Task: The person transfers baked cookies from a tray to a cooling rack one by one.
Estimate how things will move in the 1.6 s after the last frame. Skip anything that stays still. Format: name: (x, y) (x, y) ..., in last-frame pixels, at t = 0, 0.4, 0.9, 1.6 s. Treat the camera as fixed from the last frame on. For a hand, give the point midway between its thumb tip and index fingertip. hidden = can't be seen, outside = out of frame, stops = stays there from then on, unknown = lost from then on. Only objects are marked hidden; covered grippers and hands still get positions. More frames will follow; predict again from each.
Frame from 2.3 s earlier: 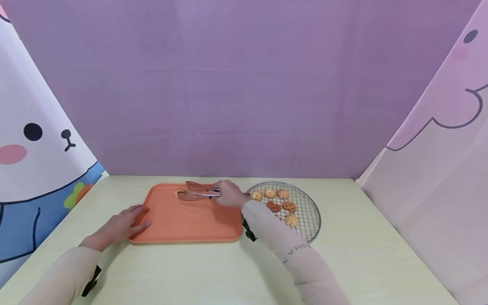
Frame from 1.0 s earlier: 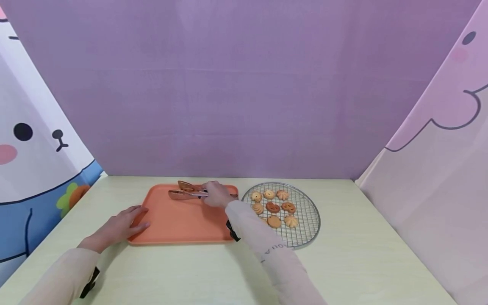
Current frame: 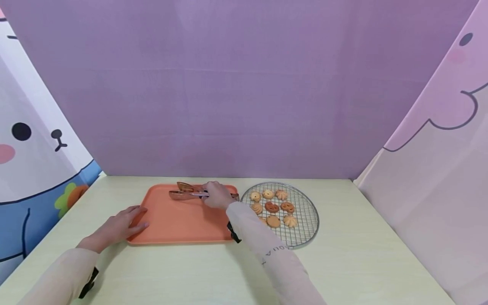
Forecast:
metal tongs: (195, 193) (195, 192) (197, 193) (212, 194)
golden flower-shaped cookie: (178, 194) (178, 193) (180, 194) (194, 197)
right hand: (200, 198) (199, 195) (203, 193) (218, 196)

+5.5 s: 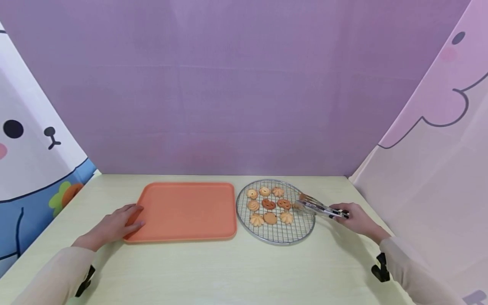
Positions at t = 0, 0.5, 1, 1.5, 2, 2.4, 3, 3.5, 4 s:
metal tongs: (320, 208) (321, 209) (321, 208) (322, 200) (328, 191) (331, 191) (328, 199) stops
right hand: (331, 213) (331, 214) (331, 214) (331, 207) (337, 199) (340, 199) (336, 207) stops

